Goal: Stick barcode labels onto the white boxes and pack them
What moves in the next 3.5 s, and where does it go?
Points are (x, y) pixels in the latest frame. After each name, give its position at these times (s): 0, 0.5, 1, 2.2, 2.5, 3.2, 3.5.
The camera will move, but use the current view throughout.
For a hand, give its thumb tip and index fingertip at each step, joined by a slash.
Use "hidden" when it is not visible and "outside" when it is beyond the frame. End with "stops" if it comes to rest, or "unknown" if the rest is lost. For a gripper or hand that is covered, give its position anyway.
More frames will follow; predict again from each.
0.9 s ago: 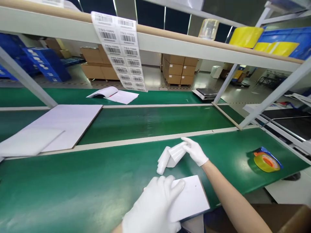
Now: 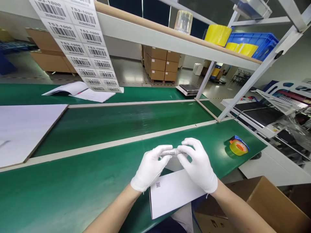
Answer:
white product box: (175, 192) (175, 192) (184, 193) (184, 191) (184, 191) (186, 192) (183, 193)
curled label backing strip: (174, 158) (172, 155) (170, 165) (170, 169) (170, 170) (170, 171) (166, 169)
barcode label: (168, 153) (173, 159) (176, 201) (174, 199) (174, 200) (173, 201) (174, 198)
barcode label: (182, 153) (175, 149) (176, 159) (176, 166) (176, 167) (176, 168) (173, 165)
left hand: (168, 155)/(171, 147) (166, 160)/(165, 149) (166, 173)/(166, 160) (162, 191)/(165, 169) (161, 194)/(165, 170) (162, 185)/(165, 170) (164, 182)/(162, 166)
right hand: (183, 152)/(179, 150) (184, 159)/(180, 161) (180, 189)/(185, 198) (179, 188)/(183, 198) (179, 188)/(183, 198) (167, 222)/(170, 185) (188, 193)/(190, 174)

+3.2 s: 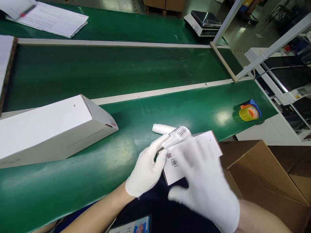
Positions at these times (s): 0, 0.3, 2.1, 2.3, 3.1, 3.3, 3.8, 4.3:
white product box: (190, 157) (188, 159) (182, 161) stops
white product box: (58, 131) (58, 131) (75, 130) (145, 127) (168, 125) (168, 125) (169, 125) (167, 123)
curled label backing strip: (173, 135) (168, 132) (211, 114) stops
barcode label: (182, 133) (178, 130) (215, 84) (180, 109) (161, 134) stops
left hand: (165, 149)/(167, 134) (166, 147)/(164, 129) (70, 121)/(72, 116) (137, 126)/(132, 118) (159, 149)/(151, 122) (158, 149)/(151, 122) (158, 148)/(151, 121) (151, 124)/(155, 122)
right hand: (169, 181)/(174, 150) (194, 159)/(198, 140) (220, 90)/(219, 92) (190, 102)/(190, 109) (170, 127)/(170, 133) (169, 127)/(170, 133) (171, 128)/(171, 133) (168, 129)/(173, 125)

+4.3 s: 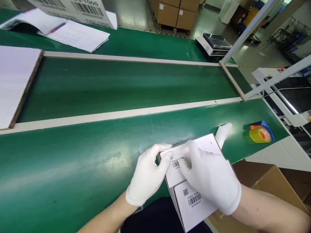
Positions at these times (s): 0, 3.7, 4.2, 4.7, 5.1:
curled label backing strip: (223, 134) (223, 134) (218, 142) (214, 132) (186, 155)
left hand: (169, 153)/(171, 150) (204, 189)/(203, 180) unknown

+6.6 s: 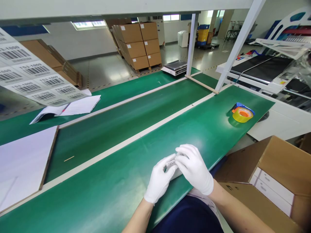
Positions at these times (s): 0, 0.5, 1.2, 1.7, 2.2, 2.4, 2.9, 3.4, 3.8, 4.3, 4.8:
white product box: hidden hidden hidden hidden hidden hidden hidden hidden (39, 218) (106, 186) (176, 163)
curled label backing strip: (173, 166) (172, 177) (163, 174) (152, 171) (140, 176) (141, 169) (145, 153) (145, 103) stops
barcode label: hidden hidden (170, 136) (169, 140) (169, 141) (173, 134) (173, 131) (180, 116) (177, 140) (173, 141) (191, 135)
barcode label: (171, 164) (171, 170) hidden hidden hidden hidden hidden hidden (139, 186) (19, 220) hidden
left hand: (175, 164)/(176, 155) (168, 152)/(180, 158) (165, 164)/(163, 164) (171, 165)/(169, 154) (160, 160)/(161, 153) (140, 155)/(145, 150) (132, 172)/(138, 167) (134, 176)/(141, 169) (128, 192)/(138, 176) (13, 224)/(44, 200) (140, 185)/(148, 166)
right hand: (179, 160)/(175, 162) (177, 164)/(172, 165) (179, 162)/(174, 141) (174, 160)/(171, 142) (174, 161)/(171, 144) (178, 156)/(178, 137) (172, 149)/(172, 131) (173, 130)/(181, 119) (176, 158)/(181, 142) (173, 159)/(177, 144) (197, 140)/(196, 136)

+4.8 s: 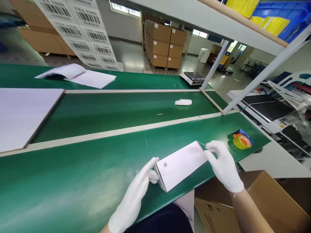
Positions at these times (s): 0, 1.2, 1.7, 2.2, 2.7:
barcode label: (202, 144) (171, 168) stops
left hand: (147, 176)/(154, 160) (157, 200)/(166, 179) (156, 198)/(164, 179) (156, 204)/(164, 180) (159, 200)/(167, 178)
right hand: (207, 151)/(206, 147) (180, 163)/(182, 165) (181, 162)/(181, 166) (180, 161)/(182, 165) (165, 161)/(169, 140)

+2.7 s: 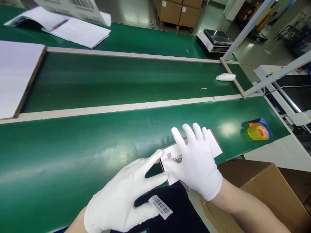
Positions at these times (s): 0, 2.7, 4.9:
long barcode label sheet: (78, 10) hidden outside
left hand: (160, 203)/(172, 178) (215, 157)/(212, 148) outside
right hand: (170, 153)/(177, 127) (264, 185)/(257, 181) unknown

